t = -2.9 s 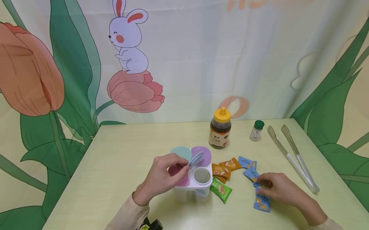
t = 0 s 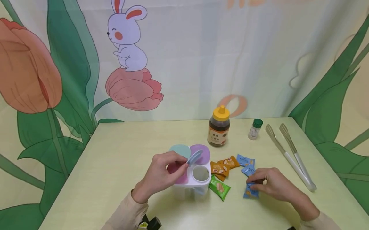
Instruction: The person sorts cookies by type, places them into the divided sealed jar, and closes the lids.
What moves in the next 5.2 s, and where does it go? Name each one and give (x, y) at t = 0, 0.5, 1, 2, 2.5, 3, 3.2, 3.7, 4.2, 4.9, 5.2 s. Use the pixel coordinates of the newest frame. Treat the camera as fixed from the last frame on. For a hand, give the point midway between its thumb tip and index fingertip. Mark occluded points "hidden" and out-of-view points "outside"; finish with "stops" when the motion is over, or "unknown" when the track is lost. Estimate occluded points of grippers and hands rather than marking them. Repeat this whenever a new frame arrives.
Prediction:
blue cookie packet: (252, 189) (248, 183) (244, 178) (237, 168) (232, 165) (228, 164) (226, 164) (223, 163) (218, 162) (212, 163) (209, 164)
right hand: (243, 180) (242, 174) (241, 171) (236, 162) (233, 158) (231, 158) (229, 158) (226, 157) (222, 156) (216, 157) (214, 158)

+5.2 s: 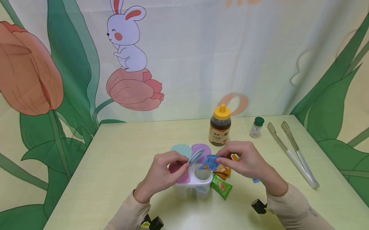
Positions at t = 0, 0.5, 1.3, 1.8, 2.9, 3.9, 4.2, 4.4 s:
blue cookie packet: (210, 163) (207, 164) (205, 167) (204, 168) (201, 173) hidden hidden hidden
right hand: (215, 157) (212, 158) (209, 160) (206, 160) (202, 164) (205, 168) (208, 161) (214, 156)

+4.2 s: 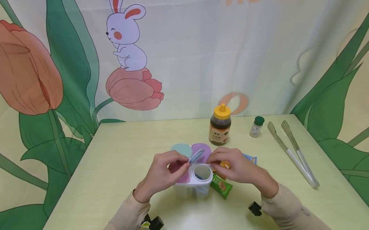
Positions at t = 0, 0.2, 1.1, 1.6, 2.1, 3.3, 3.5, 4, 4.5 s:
right hand: (208, 161) (214, 156) (226, 148) (232, 151) (238, 155) (243, 163) stops

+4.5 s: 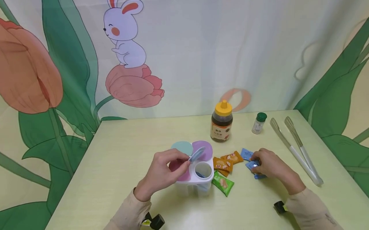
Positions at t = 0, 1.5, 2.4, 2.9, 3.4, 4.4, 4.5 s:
blue cookie packet: (255, 169) (247, 165) (235, 162) (231, 160) (229, 159) (218, 159) (217, 159)
right hand: (246, 161) (241, 157) (233, 154) (230, 153) (229, 151) (219, 150) (218, 150)

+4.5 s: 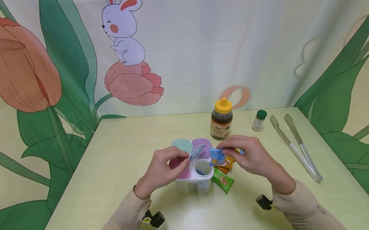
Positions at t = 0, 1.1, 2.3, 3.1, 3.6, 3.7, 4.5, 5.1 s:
blue cookie packet: (217, 157) (206, 160) (203, 165) (202, 166) (201, 167) (201, 167) (201, 172) hidden
right hand: (218, 148) (208, 153) (203, 156) (203, 157) (203, 159) (204, 160) (207, 162) (217, 152)

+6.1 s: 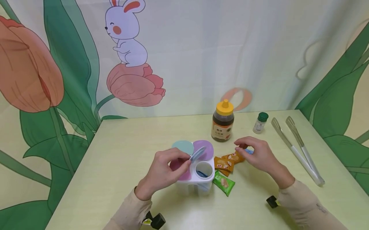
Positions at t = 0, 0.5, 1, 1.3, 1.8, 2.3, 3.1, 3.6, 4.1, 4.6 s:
right hand: (232, 145) (235, 144) (237, 143) (238, 144) (240, 144) (241, 145) (242, 146) (242, 148) stops

